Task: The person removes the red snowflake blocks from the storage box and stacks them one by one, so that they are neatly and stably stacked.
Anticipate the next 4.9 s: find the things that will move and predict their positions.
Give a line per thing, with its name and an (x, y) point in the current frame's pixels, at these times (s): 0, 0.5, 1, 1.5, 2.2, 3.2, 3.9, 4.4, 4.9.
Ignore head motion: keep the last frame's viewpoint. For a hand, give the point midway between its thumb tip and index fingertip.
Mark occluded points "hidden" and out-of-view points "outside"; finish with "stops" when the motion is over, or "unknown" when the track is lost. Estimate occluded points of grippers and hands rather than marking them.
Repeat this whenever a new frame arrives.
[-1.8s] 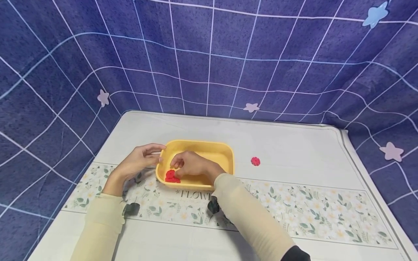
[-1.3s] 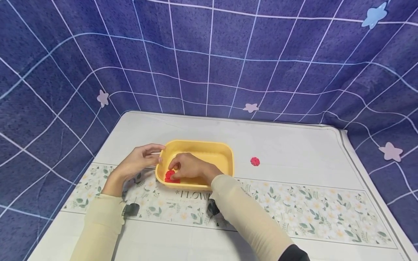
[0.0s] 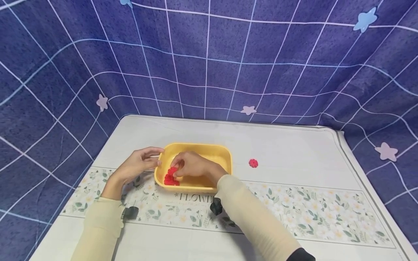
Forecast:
red snowflake block: (172, 171) (180, 163) (194, 152) (211, 143) (240, 142) (256, 160) stops
right hand: (168, 173) (176, 164) (189, 153) (206, 144) (237, 144) (253, 161) stops

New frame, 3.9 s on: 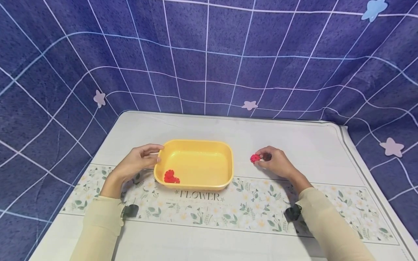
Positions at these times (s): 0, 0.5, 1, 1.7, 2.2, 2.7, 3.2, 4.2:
right hand: (252, 159) (251, 159) (251, 160) (251, 160) (252, 157) (244, 142) (219, 140) (184, 152)

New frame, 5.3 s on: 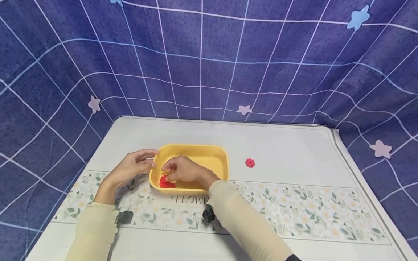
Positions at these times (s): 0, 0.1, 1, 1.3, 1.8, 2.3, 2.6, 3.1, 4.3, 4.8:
red snowflake block: (165, 179) (165, 179) (164, 179) (164, 178) (164, 175) (171, 160) (181, 152) (198, 145) (227, 145) (241, 150)
right hand: (160, 176) (160, 178) (160, 179) (159, 179) (160, 176) (168, 162) (177, 153) (194, 147) (223, 147) (237, 152)

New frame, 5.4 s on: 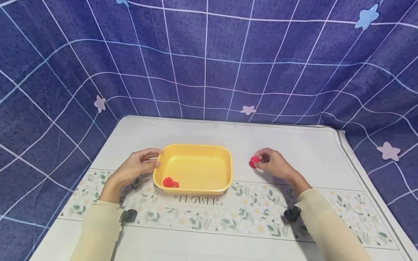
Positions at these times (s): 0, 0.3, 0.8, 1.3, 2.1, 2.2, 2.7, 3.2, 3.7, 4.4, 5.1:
right hand: (252, 161) (252, 163) (251, 163) (251, 164) (250, 163) (250, 163) (252, 152) (233, 142) (212, 146) (192, 155) (179, 168)

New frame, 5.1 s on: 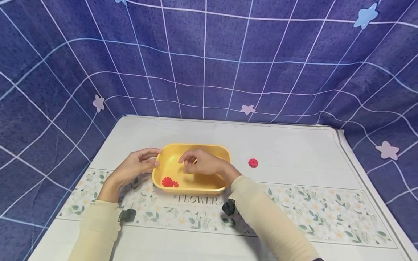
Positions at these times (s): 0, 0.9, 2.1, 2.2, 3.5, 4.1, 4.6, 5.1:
red snowflake block: (167, 181) (166, 181) (167, 181) (167, 181) (188, 154) (206, 147) (226, 145) (249, 151)
right hand: (178, 167) (162, 181) (162, 183) (162, 183) (185, 157) (202, 149) (221, 147) (246, 153)

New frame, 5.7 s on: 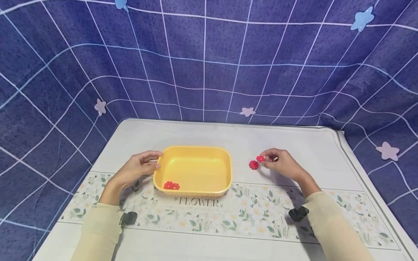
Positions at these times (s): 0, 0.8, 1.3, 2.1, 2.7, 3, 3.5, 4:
red snowflake block: (261, 159) (255, 163) stops
right hand: (256, 160) (252, 164) (251, 165) (251, 165) (251, 165) (251, 165) (252, 159) (237, 147)

